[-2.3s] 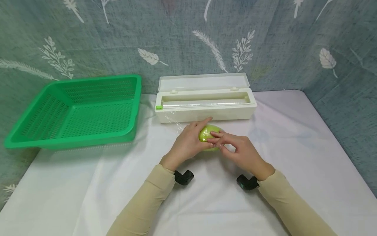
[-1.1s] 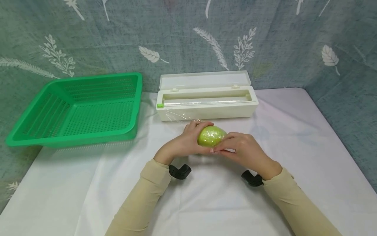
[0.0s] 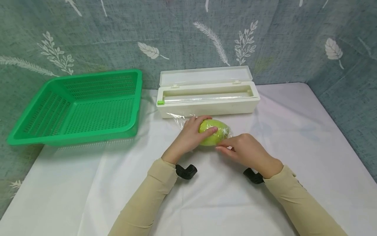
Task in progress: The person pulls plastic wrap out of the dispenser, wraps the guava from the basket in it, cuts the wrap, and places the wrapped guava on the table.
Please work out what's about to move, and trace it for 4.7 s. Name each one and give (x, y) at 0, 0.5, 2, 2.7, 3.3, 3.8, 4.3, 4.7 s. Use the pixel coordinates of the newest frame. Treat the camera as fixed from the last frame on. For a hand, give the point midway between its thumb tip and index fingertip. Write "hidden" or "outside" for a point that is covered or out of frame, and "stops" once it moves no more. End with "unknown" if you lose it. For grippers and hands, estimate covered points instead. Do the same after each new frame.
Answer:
green guava in clear plastic wrap: (213, 132) (215, 133) (216, 135) (213, 138) (212, 140) (213, 144) stops
left hand: (207, 123) (208, 124) (210, 127) (205, 120) (184, 116) (178, 121) stops
right hand: (211, 150) (208, 151) (227, 140) (207, 131) (207, 135) (207, 140) stops

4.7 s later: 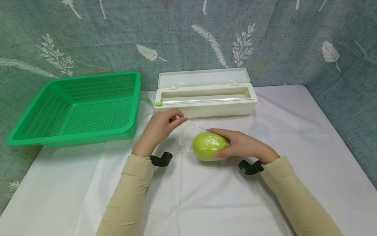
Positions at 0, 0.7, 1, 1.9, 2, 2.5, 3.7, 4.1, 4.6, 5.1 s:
green guava in clear plastic wrap: (210, 146) (209, 146) (208, 145) (210, 140) (211, 137) (212, 129) (218, 129) stops
left hand: (178, 121) (188, 122) (195, 127) (203, 138) (203, 140) (206, 139) (209, 127) (209, 128) (209, 129) (200, 124)
right hand: (204, 143) (202, 143) (201, 142) (202, 137) (203, 134) (206, 125) (212, 125) (216, 122) stops

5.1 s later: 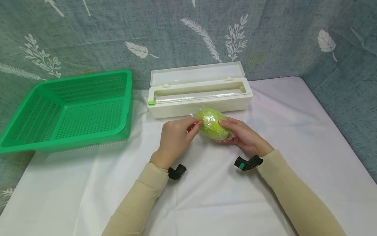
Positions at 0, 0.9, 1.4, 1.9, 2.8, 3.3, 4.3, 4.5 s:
green guava in clear plastic wrap: (213, 125) (210, 129) (210, 128) (207, 131) (207, 132) (204, 128) (199, 127) (200, 127)
left hand: (194, 123) (185, 124) (187, 123) (184, 111) (199, 127) (195, 125) (187, 118) (188, 119)
right hand: (211, 120) (208, 125) (206, 124) (206, 125) (205, 125) (201, 126) (203, 121) (205, 115)

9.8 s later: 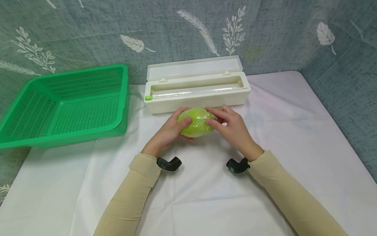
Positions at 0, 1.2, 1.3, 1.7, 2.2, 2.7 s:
green guava in clear plastic wrap: (196, 123) (197, 123) (198, 124) (199, 125) (197, 126) (195, 132)
left hand: (186, 114) (189, 119) (189, 119) (190, 120) (187, 120) (186, 124)
right hand: (200, 116) (205, 116) (204, 116) (200, 122) (201, 123) (198, 129)

